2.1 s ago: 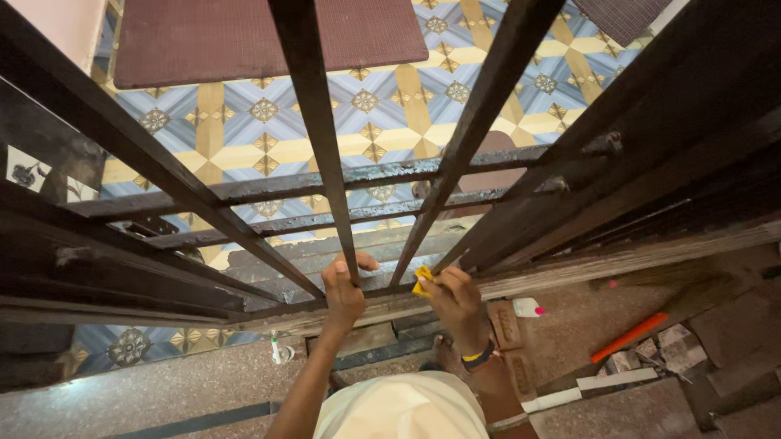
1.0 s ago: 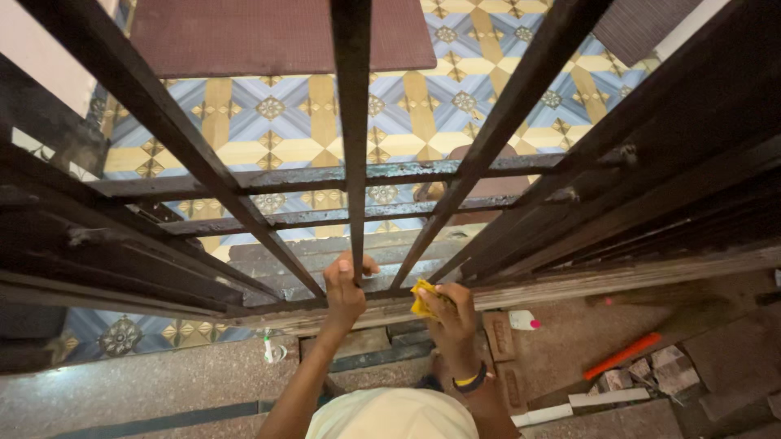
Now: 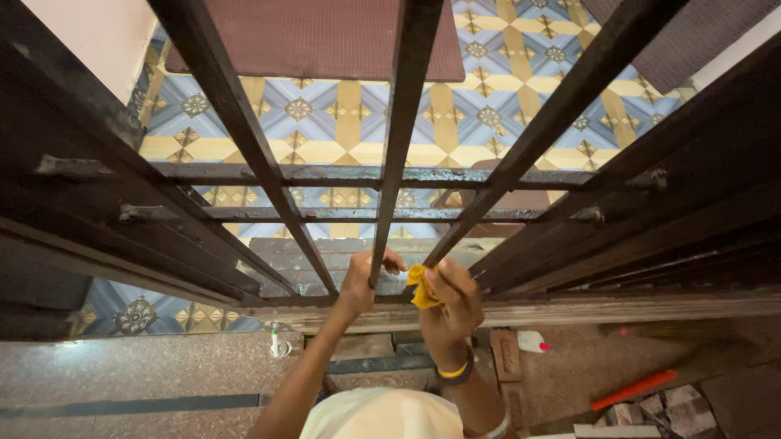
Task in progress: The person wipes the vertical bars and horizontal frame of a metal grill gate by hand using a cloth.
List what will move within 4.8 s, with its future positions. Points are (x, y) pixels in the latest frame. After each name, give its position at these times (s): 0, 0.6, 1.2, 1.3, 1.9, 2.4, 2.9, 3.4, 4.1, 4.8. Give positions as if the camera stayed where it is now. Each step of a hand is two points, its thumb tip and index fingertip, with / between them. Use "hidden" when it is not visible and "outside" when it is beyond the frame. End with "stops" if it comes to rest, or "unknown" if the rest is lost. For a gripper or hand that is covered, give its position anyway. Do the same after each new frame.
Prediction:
yellow cloth: (421, 287) (433, 291) (435, 296) (445, 284) (443, 284) (429, 291) (433, 297) (462, 271) (436, 289) (439, 299)
left hand: (381, 259)/(399, 264) (384, 262)/(406, 268) (385, 268)/(410, 273) (387, 269)/(411, 274) (370, 261)/(408, 268) (366, 260)/(403, 259) (386, 262)/(414, 282) (380, 262)/(410, 277) (364, 266)/(405, 270) (365, 264)/(407, 274)
right hand: (423, 277)/(429, 273) (436, 279)/(443, 270) (428, 283)/(439, 276) (439, 272)/(452, 263) (445, 272)/(455, 266) (430, 277)/(435, 271) (432, 282)/(440, 279) (450, 260)/(466, 250) (438, 279)/(445, 272) (435, 281)/(447, 274)

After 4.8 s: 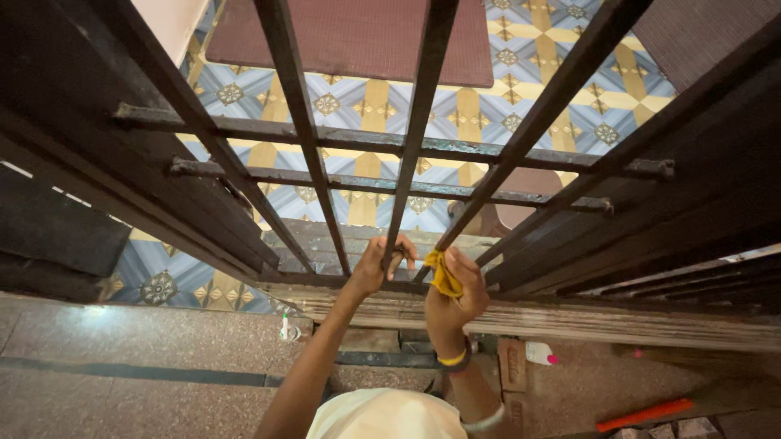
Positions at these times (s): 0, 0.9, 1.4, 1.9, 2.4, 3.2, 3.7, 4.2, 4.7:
yellow cloth: (443, 274) (433, 286) (430, 289) (421, 277) (429, 274) (430, 291) (438, 277) (448, 267) (449, 264)
left hand: (375, 239)/(415, 256) (377, 234)/(408, 231) (376, 242)/(415, 250) (377, 239)/(415, 255) (376, 239)/(418, 260) (378, 237)/(418, 260) (381, 241)/(411, 264) stops
right hand: (440, 258)/(452, 251) (427, 280)/(436, 268) (439, 294)/(440, 266) (432, 300)/(429, 265) (437, 298)/(430, 267) (442, 300)/(437, 262) (435, 279)/(428, 272) (442, 278)/(431, 277) (441, 273)/(431, 270)

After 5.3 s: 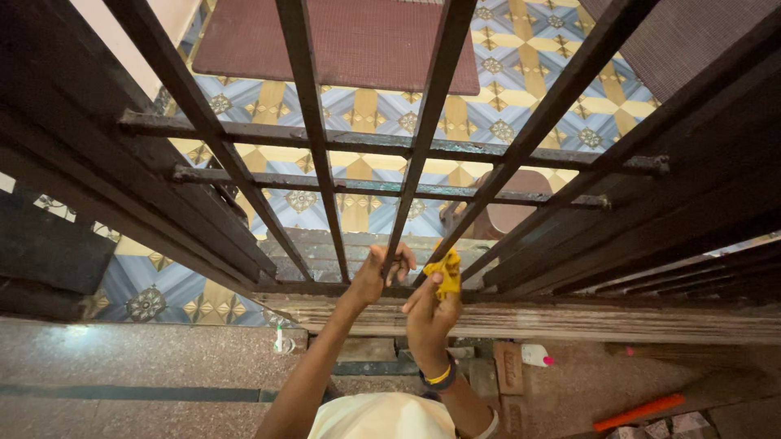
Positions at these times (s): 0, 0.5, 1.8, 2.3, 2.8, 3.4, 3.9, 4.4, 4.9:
yellow cloth: (445, 272) (438, 298) (432, 296) (390, 293) (415, 271) (416, 287) (426, 252) (447, 213) (416, 267)
left hand: (369, 252)/(412, 269) (405, 313)/(376, 270) (415, 314)/(398, 286) (399, 299)/(394, 273) (419, 274)/(417, 249) (418, 286)/(415, 260) (430, 259)/(425, 230) (448, 226)/(450, 193) (420, 272)/(413, 247)
right hand: (434, 279)/(432, 263) (430, 305)/(439, 287) (421, 310)/(442, 298) (418, 317)/(420, 288) (475, 279)/(510, 257) (476, 275)/(491, 262) (474, 278)/(491, 263) (473, 267)/(488, 259) (476, 274)/(484, 274)

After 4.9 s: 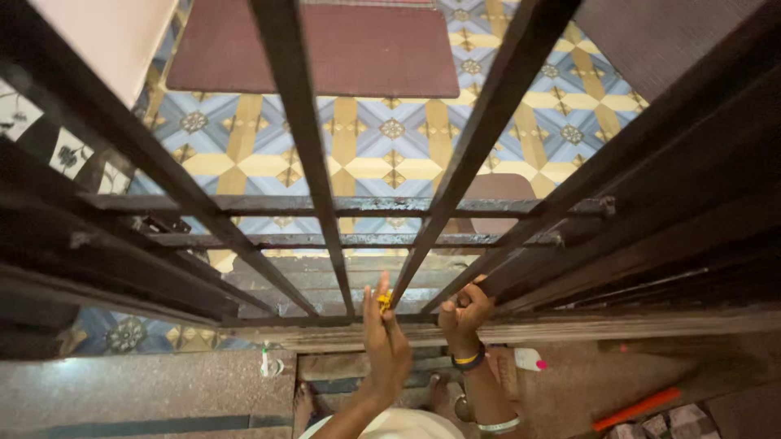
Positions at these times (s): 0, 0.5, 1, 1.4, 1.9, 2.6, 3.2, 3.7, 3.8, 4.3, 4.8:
yellow cloth: (384, 300) (389, 292) (409, 268) (389, 310) (393, 283) (390, 280) (394, 283) (393, 293) (399, 279) (387, 302) (393, 299)
left hand: (388, 306)/(381, 279) (394, 294)/(393, 263) (407, 281)/(405, 246) (392, 312)/(384, 283) (397, 291)/(392, 259) (394, 288)/(391, 254) (396, 292)/(395, 259) (393, 308)/(388, 271) (400, 292)/(397, 256) (387, 311)/(386, 281) (392, 306)/(394, 270)
right hand: (448, 303)/(459, 297) (446, 305)/(459, 298) (452, 303)/(465, 294) (453, 303)/(470, 284) (448, 297)/(462, 283) (443, 297)/(463, 286) (447, 306)/(465, 285) (445, 302)/(460, 283) (447, 303)/(463, 284) stops

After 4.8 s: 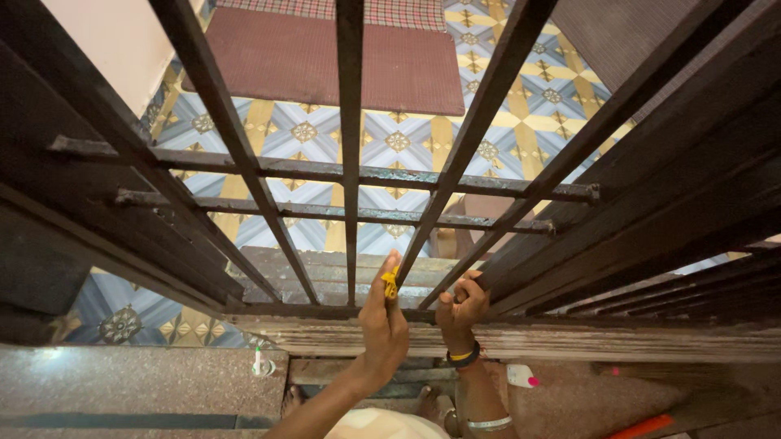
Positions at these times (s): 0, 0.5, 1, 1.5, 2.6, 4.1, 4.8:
yellow cloth: (390, 283) (394, 282) (403, 266) (394, 287) (393, 289) (343, 301) (332, 289)
left hand: (389, 290)/(393, 255) (393, 289)/(392, 255) (400, 279)/(395, 242) (389, 300)/(388, 261) (393, 290)/(390, 260) (341, 311)/(336, 291) (330, 305)/(332, 281)

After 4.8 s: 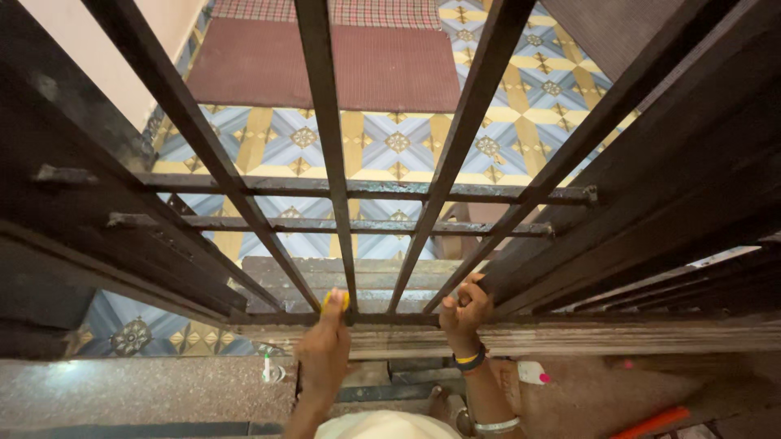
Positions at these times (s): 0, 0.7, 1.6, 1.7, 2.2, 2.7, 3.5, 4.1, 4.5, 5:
yellow cloth: (337, 300) (337, 294) (336, 311) (336, 308) (335, 310) (335, 313) (378, 303) (373, 309) (370, 297) (374, 310)
left hand: (336, 316)/(337, 292) (336, 307)/(340, 287) (332, 329)/(340, 305) (333, 324)/(342, 302) (333, 332)/(340, 304) (334, 331)/(341, 306) (373, 314)/(379, 296) (379, 321)/(379, 303) (385, 311)/(385, 291) (379, 325)/(380, 306)

